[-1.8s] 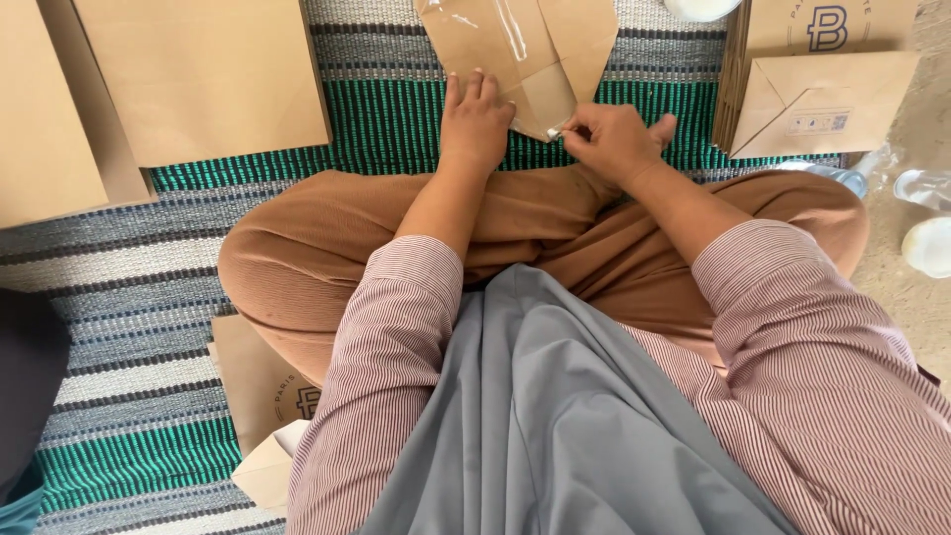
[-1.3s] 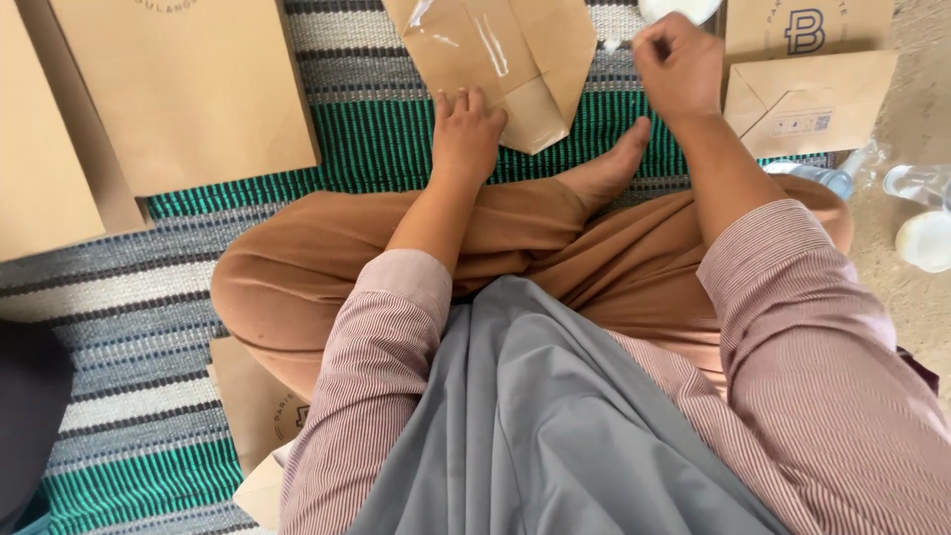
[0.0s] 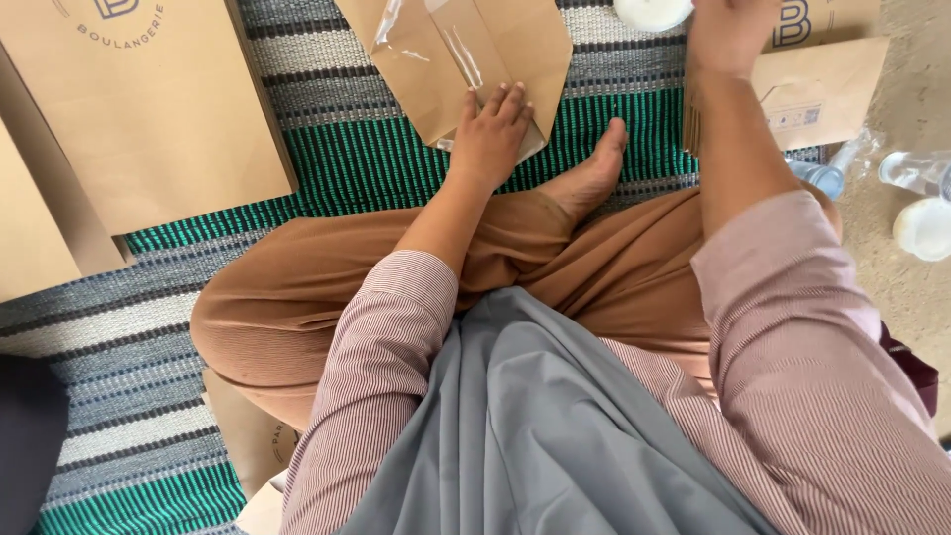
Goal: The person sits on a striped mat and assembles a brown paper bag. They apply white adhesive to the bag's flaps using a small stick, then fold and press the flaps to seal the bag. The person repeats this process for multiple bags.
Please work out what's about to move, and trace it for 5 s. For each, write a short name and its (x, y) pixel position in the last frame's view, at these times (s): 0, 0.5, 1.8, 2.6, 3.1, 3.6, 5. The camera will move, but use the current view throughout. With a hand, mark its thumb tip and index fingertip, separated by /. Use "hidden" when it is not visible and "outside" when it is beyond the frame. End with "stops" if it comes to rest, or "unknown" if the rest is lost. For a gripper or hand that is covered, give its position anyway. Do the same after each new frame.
brown paper bag with logo: (458, 42) (463, 51) (465, 53) (461, 49) (461, 46) (460, 45) (443, 14)
small glue stick: (606, 44) (558, 84) (564, 95) (560, 108) hidden hidden (679, 31)
left hand: (516, 137)/(531, 102) (515, 139)/(528, 103) (515, 136)/(528, 101) (514, 135)/(528, 102) (513, 135)/(527, 102) (484, 138)/(503, 120) (439, 117)/(437, 107)
right hand: outside/(686, 12) (573, 71)/(573, 73) (576, 88)/(575, 97) (574, 99)/(569, 102) outside/(717, 41) unknown

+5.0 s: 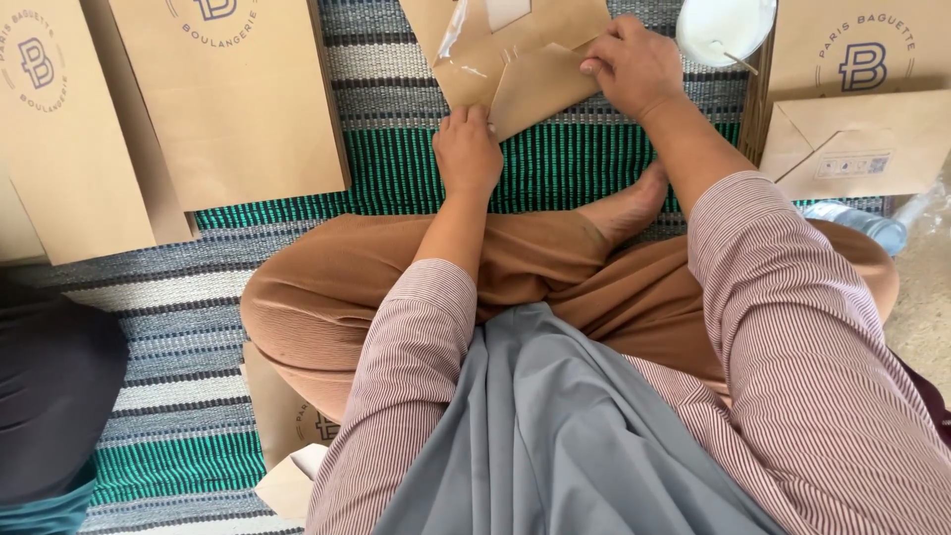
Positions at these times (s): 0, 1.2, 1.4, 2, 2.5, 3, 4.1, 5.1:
brown paper bag with logo: (502, 30) (503, 22) (504, 19) (496, 15) (531, 23) (535, 22) outside outside
left hand: (487, 127)/(486, 117) (513, 120)/(519, 98) (510, 120)/(518, 96) (496, 133)/(511, 86) (521, 142)/(508, 96) (525, 158)/(501, 104) (521, 165)/(494, 105) (485, 127)/(496, 107)
right hand: (582, 60)/(591, 58) (565, 86)/(543, 52) (545, 80)/(540, 45) (532, 110)/(539, 46) (529, 135)/(531, 87) (526, 133)/(527, 85) (581, 140)/(569, 85) (582, 11)/outside

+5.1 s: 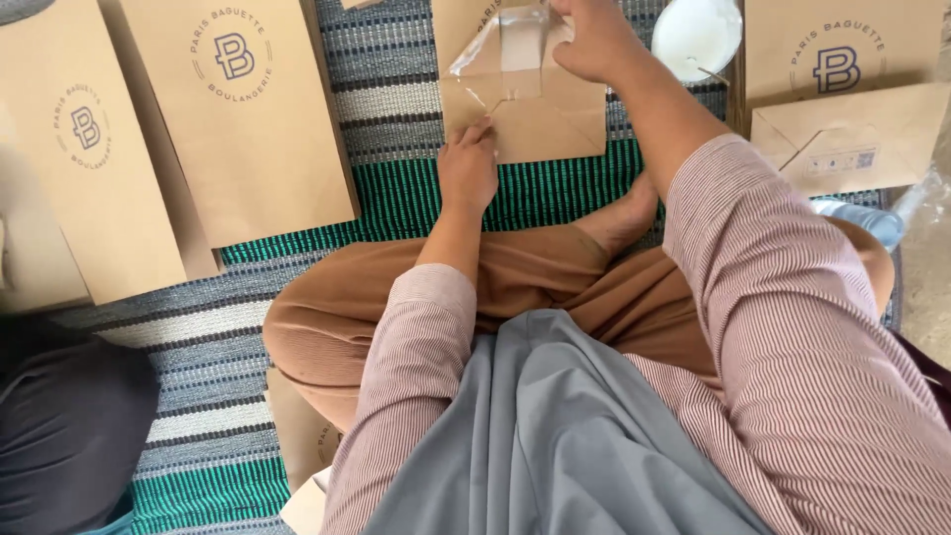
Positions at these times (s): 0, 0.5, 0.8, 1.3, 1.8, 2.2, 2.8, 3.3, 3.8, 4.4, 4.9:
brown paper bag with logo: (520, 37) (519, 50) (521, 54) (522, 58) (518, 51) (520, 53) (520, 50) (519, 57) (522, 54) (520, 87) (521, 86)
left hand: (483, 154)/(491, 135) (477, 150)/(472, 89) (485, 147)/(481, 89) (479, 118)/(482, 103) (510, 128)/(492, 82) (509, 130)/(489, 80) (510, 128)/(500, 76) (512, 134)/(500, 80) (515, 135)/(479, 78) (494, 145)/(479, 116) (465, 133)/(466, 118)
right hand: (562, 43)/(554, 4) (541, 127)/(518, 117) (543, 123)/(522, 110) (513, 125)/(512, 82) (511, 128)/(518, 75) (533, 117)/(570, 70) (540, 118)/(582, 68) (539, 122)/(579, 68) (535, 135)/(582, 67) (508, 146)/(523, 123) (482, 142)/(520, 121)

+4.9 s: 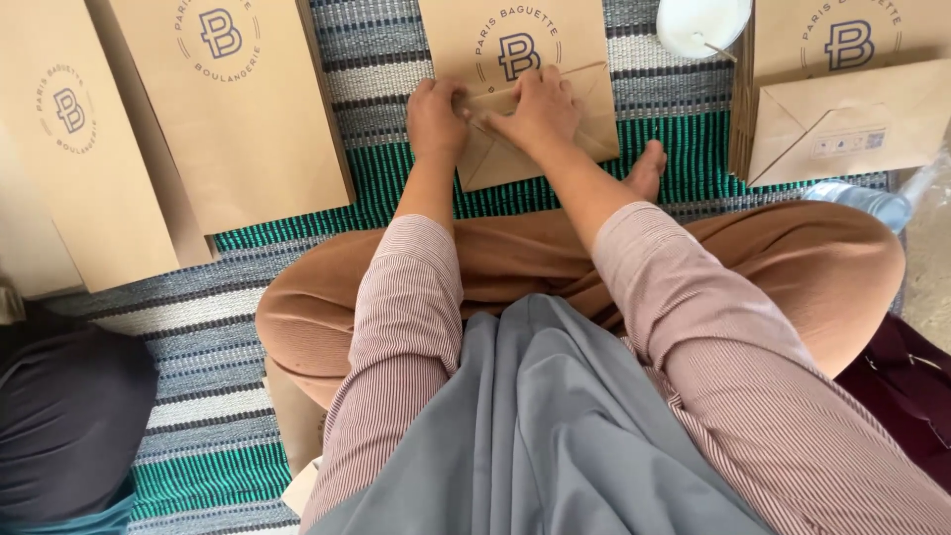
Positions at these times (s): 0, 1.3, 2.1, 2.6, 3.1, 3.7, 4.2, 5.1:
left hand: (458, 110)/(459, 94) (445, 100)/(460, 87) (545, 134)/(550, 94) (540, 139)/(550, 97) (540, 140)/(550, 99) (544, 135)/(550, 102) (522, 129)/(503, 83) (503, 114)/(472, 76)
right hand: (475, 120)/(515, 97) (504, 139)/(536, 100) (553, 120)/(587, 86) (578, 86)/(603, 68) (597, 65)/(607, 62) (585, 67)/(603, 67) (544, 87)/(555, 41) (509, 110)/(520, 62)

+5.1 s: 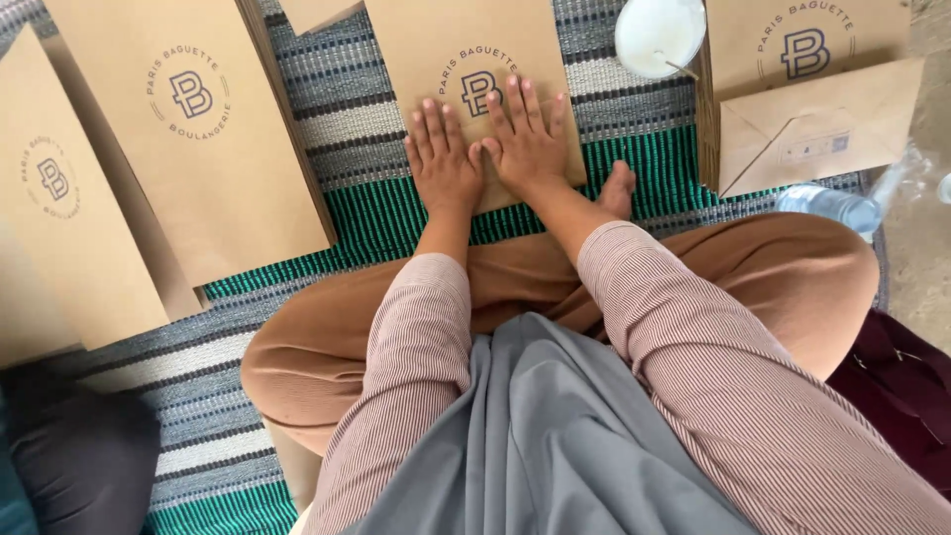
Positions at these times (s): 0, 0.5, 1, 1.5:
left hand: (477, 143)/(444, 108) (468, 145)/(429, 115) (456, 143)/(408, 121) (420, 168)/(396, 156)
right hand: (482, 140)/(488, 92) (481, 139)/(492, 87) (488, 137)/(499, 80) (591, 101)/(610, 95)

